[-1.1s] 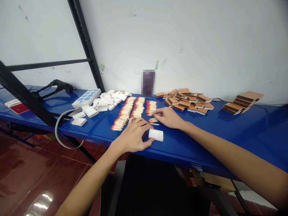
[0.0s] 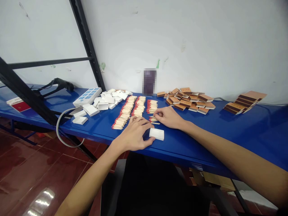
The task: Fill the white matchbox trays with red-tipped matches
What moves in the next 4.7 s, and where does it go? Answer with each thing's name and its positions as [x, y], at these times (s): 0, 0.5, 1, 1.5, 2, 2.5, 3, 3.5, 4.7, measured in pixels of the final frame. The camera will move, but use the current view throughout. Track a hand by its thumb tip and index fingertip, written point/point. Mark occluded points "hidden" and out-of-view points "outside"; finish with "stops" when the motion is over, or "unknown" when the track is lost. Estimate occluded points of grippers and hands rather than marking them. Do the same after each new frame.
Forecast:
right hand: [156, 115]/[154, 119] [156, 115]/[152, 115] [155, 116]/[151, 116] [156, 116]/[149, 115] [156, 117]/[149, 116] [157, 113]/[151, 113] stops

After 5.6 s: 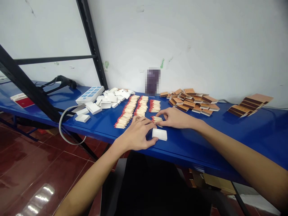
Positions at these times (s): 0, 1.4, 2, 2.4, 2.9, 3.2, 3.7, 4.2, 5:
bunch of red-tipped matches: [157, 119] [159, 123] [160, 123] [158, 129] [158, 130] [157, 129] [157, 130] [157, 131] [158, 133]
right hand: [157, 123]/[156, 119] [161, 126]/[160, 125] [162, 128]/[162, 128] [157, 134]/[157, 132] [159, 133]/[159, 130] [162, 133]/[163, 132] [162, 132]/[163, 131] [160, 133]/[161, 133] [161, 126]/[156, 118]

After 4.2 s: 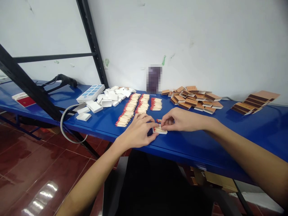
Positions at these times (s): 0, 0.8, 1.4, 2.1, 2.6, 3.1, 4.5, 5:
left hand: [159, 134]/[160, 127] [158, 134]/[158, 131] [160, 138]/[159, 133] [159, 135]/[158, 131] [157, 129]/[155, 124] [158, 131]/[156, 127] [159, 134]/[161, 126] [160, 134]/[160, 129]
right hand: [162, 131]/[163, 132] [162, 124]/[157, 116] [164, 124]/[164, 123] [168, 125]/[166, 125] [168, 125]/[165, 125] [160, 128]/[160, 126] [159, 111]/[157, 109] [157, 110]/[156, 112]

